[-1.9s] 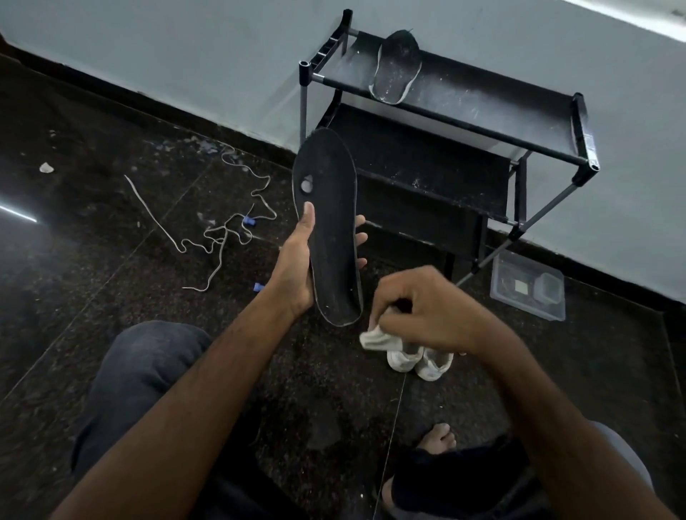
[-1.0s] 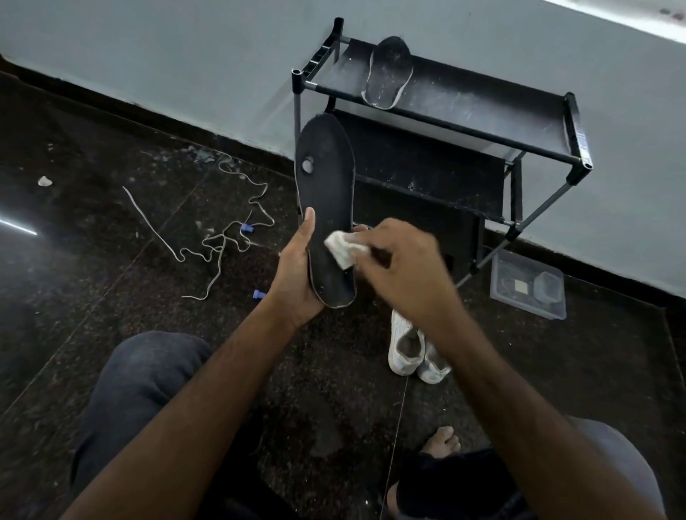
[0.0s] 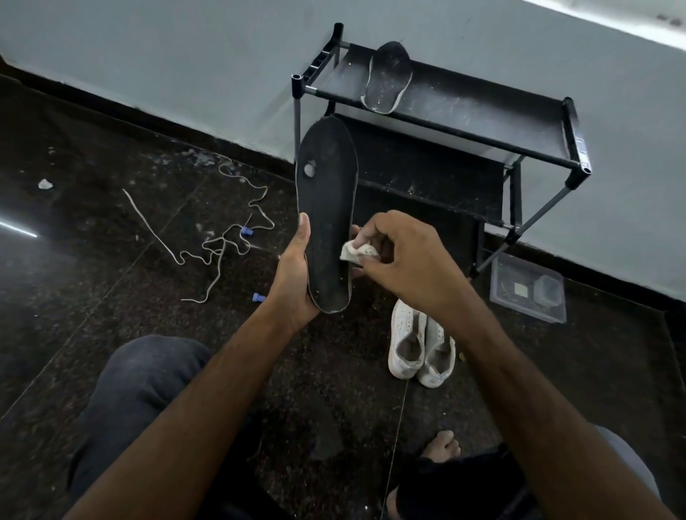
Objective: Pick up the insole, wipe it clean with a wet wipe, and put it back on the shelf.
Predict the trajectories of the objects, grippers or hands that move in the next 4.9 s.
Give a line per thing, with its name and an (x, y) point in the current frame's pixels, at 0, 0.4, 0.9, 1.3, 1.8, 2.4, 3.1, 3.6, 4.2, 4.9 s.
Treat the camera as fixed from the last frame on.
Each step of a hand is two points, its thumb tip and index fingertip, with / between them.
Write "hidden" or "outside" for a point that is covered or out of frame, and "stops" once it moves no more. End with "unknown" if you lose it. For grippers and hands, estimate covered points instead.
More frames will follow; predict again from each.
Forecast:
folded white wet wipe: (358, 253) (324, 239) (345, 305) (316, 287) (329, 283) (345, 333) (349, 254) (342, 240) (315, 257) (346, 378)
left hand: (306, 220)/(359, 228) (304, 218)/(349, 230) (292, 221)/(353, 230) (293, 224)/(348, 232) (307, 224)/(358, 234) (297, 215)/(346, 221) (294, 214)/(362, 225) (300, 218)/(367, 231) (297, 220)/(356, 230) (305, 215)/(366, 233)
right hand: (365, 257)/(358, 248) (329, 244)/(322, 219) (354, 299)/(340, 298) (327, 292)/(320, 294) (341, 294)/(335, 293) (356, 324)/(349, 328) (352, 255)/(349, 251) (354, 248)/(343, 241) (328, 264)/(321, 267) (358, 366)/(346, 367)

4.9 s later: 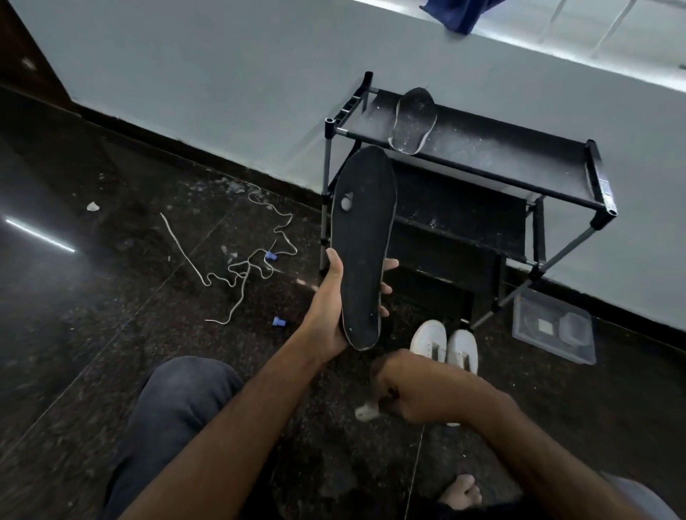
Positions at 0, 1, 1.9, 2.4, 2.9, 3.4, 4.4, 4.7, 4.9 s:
black insole with a grey spot: (362, 248) (378, 265) (369, 309) (372, 312) (372, 307) (374, 307) (374, 305) (364, 291) (373, 301)
folded white wet wipe: (368, 412) (407, 232) (374, 246) (354, 244) (375, 239) (395, 220) (387, 243) (358, 345) (373, 253)
left hand: (335, 250)/(392, 268) (384, 291)/(387, 255) (347, 256)/(394, 276) (355, 258)/(401, 282) (349, 252)/(400, 279) (350, 253)/(402, 283) (344, 256)/(388, 270) (333, 253)/(386, 268) (339, 254)/(387, 262)
right hand: (381, 399)/(368, 399) (415, 239)/(404, 229) (385, 250)/(375, 249) (368, 249)/(355, 243) (388, 240)/(376, 237) (410, 220)/(402, 223) (399, 248)/(386, 240) (369, 336)/(352, 337) (390, 257)/(377, 249)

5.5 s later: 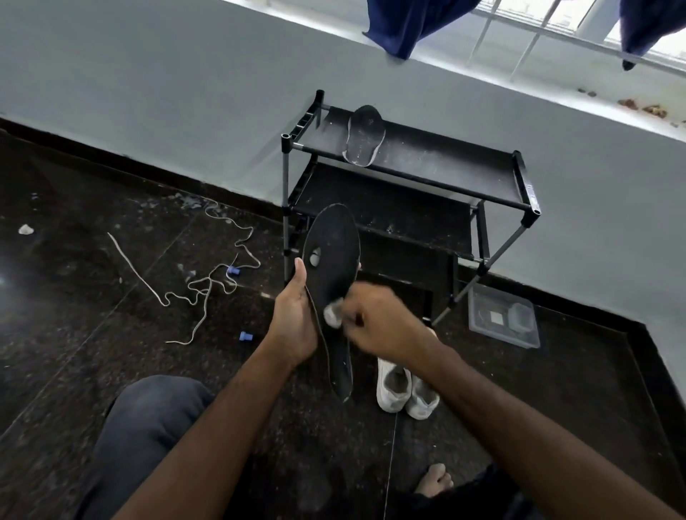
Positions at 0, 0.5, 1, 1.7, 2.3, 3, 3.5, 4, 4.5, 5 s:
black insole with a grey spot: (329, 294) (331, 310) (346, 296) (330, 123) (325, 131) (323, 124) stops
black insole with white dust specks: (364, 136) (364, 136) (364, 136) (364, 136) (364, 136) (364, 136) (389, 175) (382, 334) (368, 366) (343, 374)
folded white wet wipe: (333, 314) (340, 356) (393, 247) (397, 132) (396, 130) (411, 136) (443, 158) (434, 322) (414, 347) (379, 354)
left hand: (298, 261)/(344, 268) (300, 270)/(340, 277) (339, 282)/(346, 264) (323, 111)/(321, 99) (321, 108)/(330, 98) (347, 135)/(355, 133) (372, 169)/(375, 159) (360, 331)/(360, 315) (328, 320)/(360, 335) (312, 314)/(350, 329)
right hand: (347, 320)/(340, 324) (352, 347)/(341, 350) (398, 254)/(395, 250) (400, 138)/(397, 135) (399, 136)/(397, 131) (413, 143)/(412, 136) (444, 166)/(446, 158) (433, 329)/(437, 323) (416, 353)/(410, 345) (384, 361)/(370, 347)

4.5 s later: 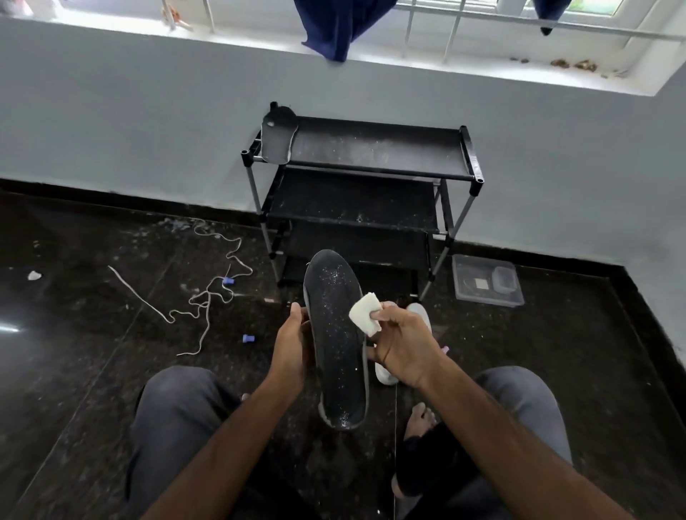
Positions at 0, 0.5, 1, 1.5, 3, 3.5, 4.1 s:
black insole with white dust specks: (338, 339) (318, 349) (321, 349) (315, 347) (300, 344) stops
folded white wet wipe: (366, 314) (340, 325) (342, 324) (336, 278) (306, 253) (307, 231) (276, 275)
left hand: (297, 305)/(329, 314) (283, 302)/(321, 311) (281, 299)/(328, 300) (280, 294)/(327, 295) (265, 290)/(313, 297) stops
right hand: (368, 319)/(362, 313) (343, 330)/(332, 321) (345, 326)/(330, 320) (347, 275)/(335, 271) (311, 251)/(307, 253) (314, 230)/(310, 230) (282, 270)/(276, 269)

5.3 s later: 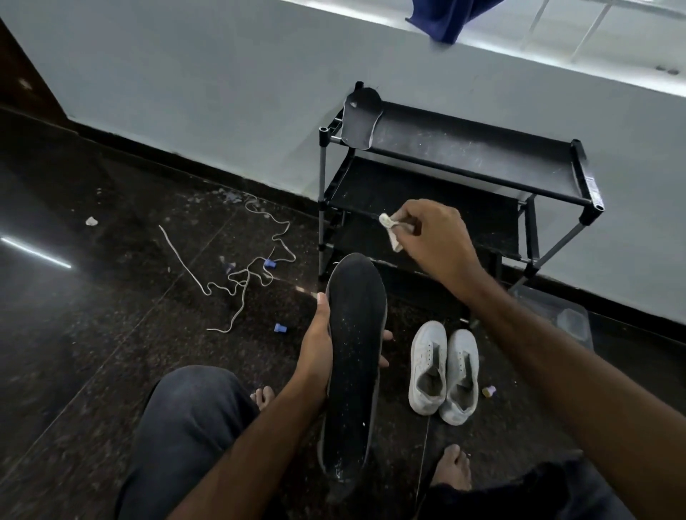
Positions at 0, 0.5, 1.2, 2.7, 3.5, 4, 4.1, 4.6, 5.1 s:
black insole with white dust specks: (353, 367) (354, 365) (352, 359) (356, 349) (354, 353) (359, 352) (360, 351) (355, 354) (354, 356)
folded white wet wipe: (391, 228) (376, 241) (362, 289) (353, 301) (361, 332) (364, 285) (360, 277) (365, 305) (342, 332)
left hand: (323, 292)/(378, 315) (323, 292)/(381, 315) (320, 291)/(370, 309) (321, 291)/(370, 299) (328, 294)/(374, 307) (332, 292)/(376, 307) (331, 295)/(374, 307) (333, 297)/(375, 308) (330, 297)/(372, 303)
right hand: (398, 227)/(393, 225) (387, 243)/(383, 240) (368, 281)/(365, 281) (364, 296)/(353, 294) (374, 323)/(359, 327) (379, 276)/(362, 275) (372, 277)/(360, 270) (374, 307)/(365, 307) (361, 327)/(345, 327)

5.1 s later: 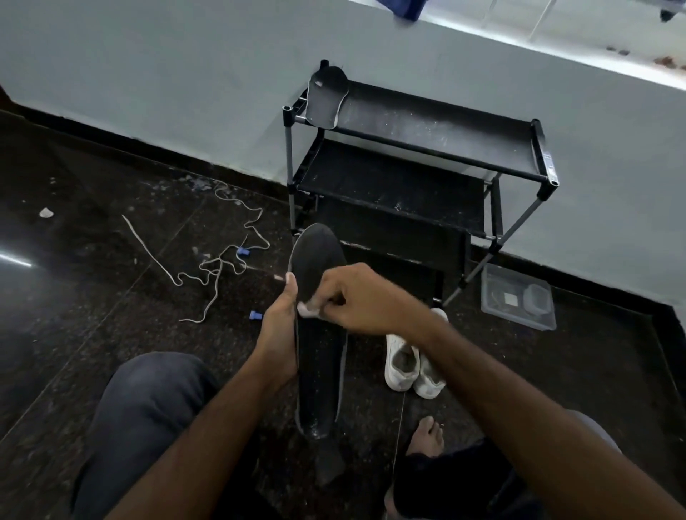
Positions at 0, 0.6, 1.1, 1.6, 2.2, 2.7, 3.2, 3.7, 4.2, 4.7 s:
black insole with white dust specks: (320, 332) (327, 328) (322, 310) (318, 298) (322, 304) (319, 306) (323, 312) (326, 313) (319, 307) (322, 302)
folded white wet wipe: (308, 310) (333, 265) (346, 339) (359, 368) (324, 230) (328, 284) (331, 287) (339, 296) (331, 332) (334, 356)
left hand: (295, 276)/(337, 280) (299, 270)/(344, 280) (298, 272)/(340, 283) (286, 270)/(336, 275) (292, 270)/(339, 275) (295, 270)/(340, 276) (301, 273)/(346, 286) (304, 275)/(348, 290) (297, 274)/(338, 285) (294, 275)/(343, 283)
right hand: (326, 304)/(310, 305) (348, 263)/(333, 258) (348, 322)/(347, 335) (355, 353)/(360, 359) (333, 239)/(328, 238) (333, 281)/(335, 285) (340, 289)/(329, 291) (346, 290)/(338, 295) (332, 318)/(334, 324) (334, 344)/(335, 347)

